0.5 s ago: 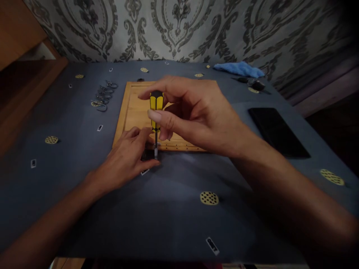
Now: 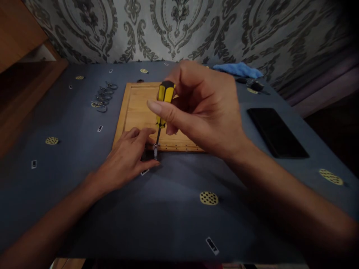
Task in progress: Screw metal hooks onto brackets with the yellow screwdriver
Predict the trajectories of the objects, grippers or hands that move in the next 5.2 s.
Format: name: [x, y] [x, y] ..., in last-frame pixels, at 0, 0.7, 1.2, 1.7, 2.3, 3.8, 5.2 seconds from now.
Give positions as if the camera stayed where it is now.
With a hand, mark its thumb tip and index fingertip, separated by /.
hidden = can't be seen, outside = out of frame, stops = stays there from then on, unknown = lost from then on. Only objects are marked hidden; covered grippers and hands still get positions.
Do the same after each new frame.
yellow and black screwdriver: [163, 109] [162, 113] [163, 110] [161, 113] [161, 114] [170, 104] [156, 118]
right hand: [131, 108]/[173, 109] [133, 114]/[172, 110] [135, 107]/[167, 106] [135, 118]/[165, 110] [140, 110]/[161, 110] [145, 93]/[172, 103] [135, 109]/[149, 110]

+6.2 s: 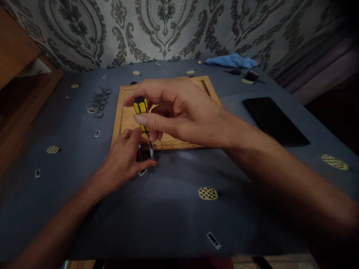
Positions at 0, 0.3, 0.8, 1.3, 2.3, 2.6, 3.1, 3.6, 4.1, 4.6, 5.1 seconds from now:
yellow and black screwdriver: [144, 120] [145, 121] [149, 118] [147, 121] [148, 116] [155, 109] [150, 118] [147, 124] [149, 123] [145, 122] [147, 115]
left hand: [152, 156]/[147, 143] [152, 155]/[149, 139] [153, 157]/[151, 135] [153, 157]/[149, 139] [154, 156]/[150, 139] [155, 157]/[151, 138] [153, 156]/[151, 140] [152, 156]/[147, 143] [153, 157]/[147, 142] [153, 157]/[147, 143] [153, 157]/[149, 139]
right hand: [130, 121]/[135, 112] [120, 113]/[152, 116] [127, 107]/[155, 114] [130, 119]/[147, 113] [125, 108]/[155, 109] [125, 89]/[160, 106] [127, 107]/[159, 111] [135, 127]/[143, 120] [134, 123]/[136, 121] [131, 118]/[137, 119] [133, 109]/[147, 108]

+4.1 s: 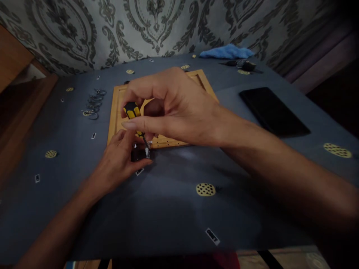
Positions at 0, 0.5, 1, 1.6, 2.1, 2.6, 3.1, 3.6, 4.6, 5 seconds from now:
yellow and black screwdriver: [136, 123] [133, 122] [135, 114] [134, 115] [131, 121] [132, 118] [138, 109] [136, 112] [135, 121] [136, 115]
right hand: [121, 123]/[123, 121] [118, 118]/[124, 119] [121, 109]/[134, 107] [119, 108]/[142, 110] [115, 121]/[139, 113] [118, 115]/[120, 113] [122, 103]/[135, 102] [120, 107]/[142, 108] [126, 122]/[116, 118] [119, 113]/[135, 109]

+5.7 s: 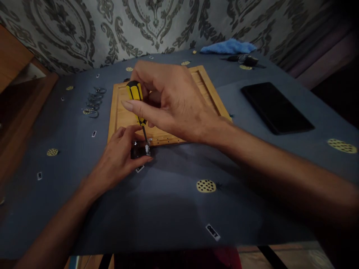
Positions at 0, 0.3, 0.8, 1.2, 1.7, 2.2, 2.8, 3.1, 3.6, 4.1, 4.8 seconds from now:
yellow and black screwdriver: [139, 107] [138, 110] [136, 118] [130, 121] [130, 117] [135, 106] [140, 109] [139, 111] [137, 108] [136, 113] [134, 122]
right hand: [118, 100]/[142, 98] [120, 103]/[147, 100] [117, 118]/[131, 110] [113, 122]/[132, 124] [110, 118]/[141, 114] [101, 103]/[145, 107] [122, 104]/[144, 107] [120, 105]/[142, 109] [104, 100]/[144, 108] [106, 110]/[140, 113] [113, 127]/[128, 121]

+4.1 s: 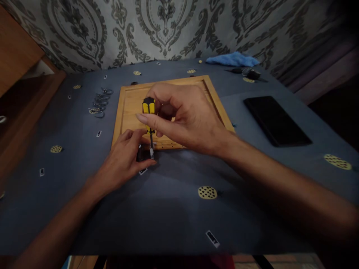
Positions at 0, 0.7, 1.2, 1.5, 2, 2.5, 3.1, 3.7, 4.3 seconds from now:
yellow and black screwdriver: [150, 120] [147, 128] [147, 127] [147, 126] [150, 117] [154, 113] [151, 120] [151, 120] [149, 125]
right hand: [125, 115]/[152, 119] [128, 131]/[141, 126] [134, 129]/[135, 126] [122, 128]/[143, 127] [131, 113]/[150, 115] [137, 103]/[155, 112] [138, 116]/[155, 118] [134, 117]/[151, 119] [130, 125]/[143, 121]

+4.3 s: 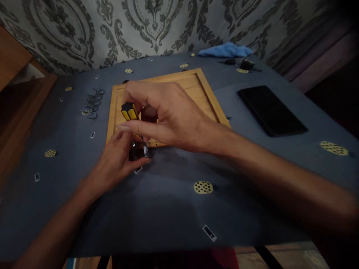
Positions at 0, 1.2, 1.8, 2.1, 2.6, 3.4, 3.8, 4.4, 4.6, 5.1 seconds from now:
yellow and black screwdriver: [134, 123] [132, 120] [147, 108] [148, 112] [143, 118] [130, 115] [133, 109] [145, 108] [145, 110] [139, 116]
left hand: [148, 154]/[142, 140] [147, 155]/[142, 138] [147, 156]/[143, 132] [148, 157]/[144, 132] [149, 157]/[145, 133] stops
right hand: [113, 124]/[128, 119] [118, 117]/[136, 114] [120, 102]/[157, 110] [127, 114]/[151, 111] [125, 123]/[142, 117] [115, 129]/[129, 121] [118, 117]/[134, 113] [135, 105]/[148, 111] [132, 112]/[144, 112] [124, 123]/[138, 118]

